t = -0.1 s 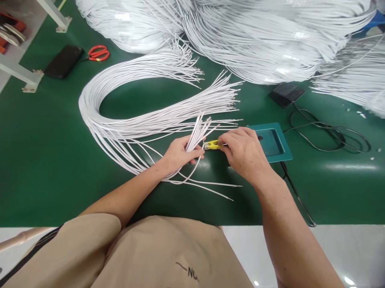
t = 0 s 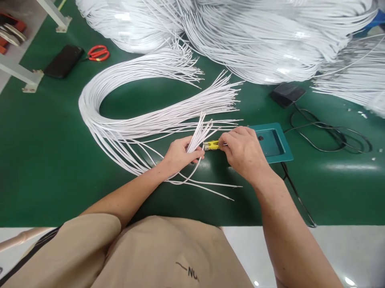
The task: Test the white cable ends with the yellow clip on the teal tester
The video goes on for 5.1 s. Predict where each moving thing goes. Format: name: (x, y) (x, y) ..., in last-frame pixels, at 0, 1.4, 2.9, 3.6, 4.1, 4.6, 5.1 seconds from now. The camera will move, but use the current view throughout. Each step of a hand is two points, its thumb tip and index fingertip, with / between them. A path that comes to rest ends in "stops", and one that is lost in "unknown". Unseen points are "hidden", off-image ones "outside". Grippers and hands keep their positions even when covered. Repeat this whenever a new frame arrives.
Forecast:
bunch of white cables: (195, 141) (188, 146) (189, 146) (189, 144) (191, 144) (189, 146) (196, 141)
left hand: (205, 152)/(204, 143) (201, 150)/(202, 147) (202, 159)/(195, 156) (200, 157)/(197, 152) (200, 157)/(205, 146) (202, 156)/(205, 142) (207, 153)/(205, 141)
right hand: (226, 142)/(222, 147) (195, 166)/(197, 174) (210, 148)/(203, 150) (209, 145)/(202, 146) (205, 151)/(204, 153) (211, 150)/(207, 149) (225, 143)/(222, 148)

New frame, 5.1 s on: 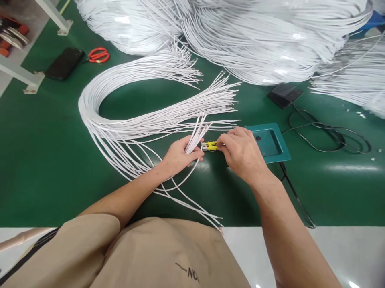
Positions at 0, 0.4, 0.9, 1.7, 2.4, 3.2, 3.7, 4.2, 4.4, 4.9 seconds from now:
bunch of white cables: (194, 142) (194, 142) (188, 145) (178, 147) (179, 144) (174, 134) (175, 135) (170, 134) (175, 135) (170, 134)
yellow clip: (210, 146) (211, 146) (197, 123) stops
teal tester: (265, 143) (265, 143) (265, 143) (265, 143) (243, 144) (246, 127) stops
left hand: (204, 153)/(203, 141) (203, 154)/(202, 143) (199, 155)/(197, 146) (189, 147)/(189, 146) (192, 152)/(180, 150) (192, 141)/(178, 141) (190, 143)/(176, 145) (187, 140)/(174, 141) (190, 143)/(179, 144) (187, 139)/(175, 140)
right hand: (223, 143)/(220, 148) (225, 140)/(222, 138) (207, 154)/(205, 149) (215, 126)/(208, 124) (244, 158)/(232, 129) (182, 130)/(187, 135) (184, 132)/(191, 134) (187, 128)/(187, 134) (189, 122)/(187, 134) (190, 123)/(184, 130)

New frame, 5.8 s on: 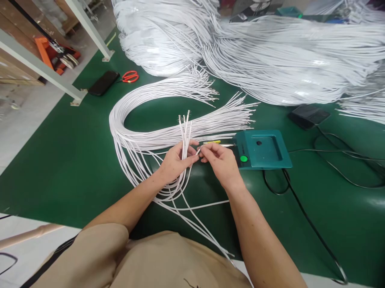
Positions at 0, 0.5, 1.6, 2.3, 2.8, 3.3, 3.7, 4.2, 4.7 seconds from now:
bunch of white cables: (185, 149) (189, 148) (188, 147) (192, 144) (194, 143) (195, 145) (188, 147) (186, 148) (190, 151)
left hand: (199, 157)/(197, 146) (202, 159)/(205, 147) (202, 157)/(204, 142) (204, 154)/(204, 141) (205, 153)/(202, 141) (204, 154)/(203, 143) (200, 154)/(200, 143) (200, 150)/(201, 147) (205, 156)/(202, 151)
right hand: (200, 147)/(200, 152) (205, 147)/(202, 152) (205, 145)/(202, 153) (222, 145)/(218, 146) (226, 143)/(221, 146) (236, 138)/(240, 124) (194, 167)/(192, 168) (194, 178)/(194, 188) (204, 147)/(207, 152)

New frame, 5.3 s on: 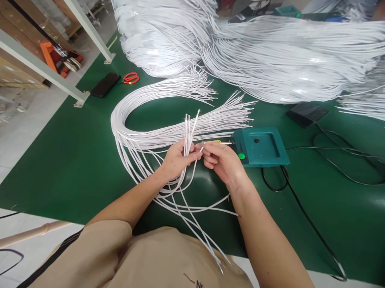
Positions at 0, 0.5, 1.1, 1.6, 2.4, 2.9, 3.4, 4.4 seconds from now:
left hand: (202, 154)/(190, 152) (203, 156)/(194, 155) (201, 152)/(199, 139) (202, 151)/(202, 142) (203, 150)/(202, 139) (200, 150)/(199, 138) (197, 147)/(198, 144) (204, 155)/(193, 154)
right hand: (203, 145)/(206, 152) (206, 139)/(202, 150) (205, 141)/(203, 146) (205, 146)/(202, 152) (221, 142)/(218, 145) (233, 136)/(239, 123) (187, 186)/(191, 194) (216, 133)/(213, 138)

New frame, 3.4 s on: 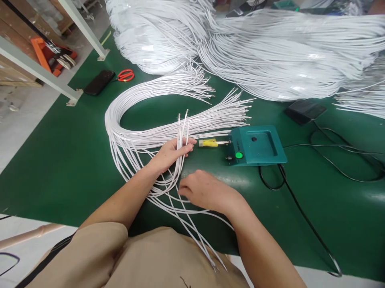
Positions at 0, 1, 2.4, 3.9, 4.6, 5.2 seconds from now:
left hand: (194, 146)/(195, 142) (200, 154)/(190, 153) (201, 154)/(192, 154) (196, 150)/(197, 139) (199, 149)/(199, 138) (196, 149)/(195, 137)
right hand: (183, 185)/(188, 193) (213, 131)/(210, 136) (200, 135)/(198, 145) (205, 143)/(202, 142) (219, 142)/(213, 142) (232, 135)/(238, 121)

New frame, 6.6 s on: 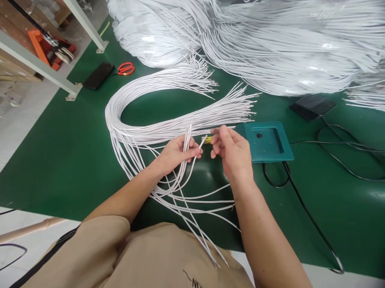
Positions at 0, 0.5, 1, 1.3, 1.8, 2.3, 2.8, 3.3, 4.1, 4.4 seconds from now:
bunch of white cables: (186, 146) (186, 146) (189, 147) (185, 145) (186, 147) (188, 143) (190, 144) (184, 143) (188, 153) (184, 154)
left hand: (202, 151)/(191, 148) (203, 149)/(192, 146) (204, 151)/(192, 151) (201, 147)/(189, 147) (200, 147)/(204, 137) (201, 146)/(202, 135) (202, 147)/(202, 136) (197, 143)/(196, 132) (203, 152)/(203, 148) (199, 144)/(202, 142)
right hand: (218, 125)/(213, 133) (202, 138)/(204, 143) (205, 132)/(202, 145) (205, 135)/(200, 141) (203, 141)/(200, 146) (221, 140)/(217, 142) (223, 138)/(218, 138) (223, 136)/(223, 126) (205, 152)/(203, 157) (195, 160)/(190, 167)

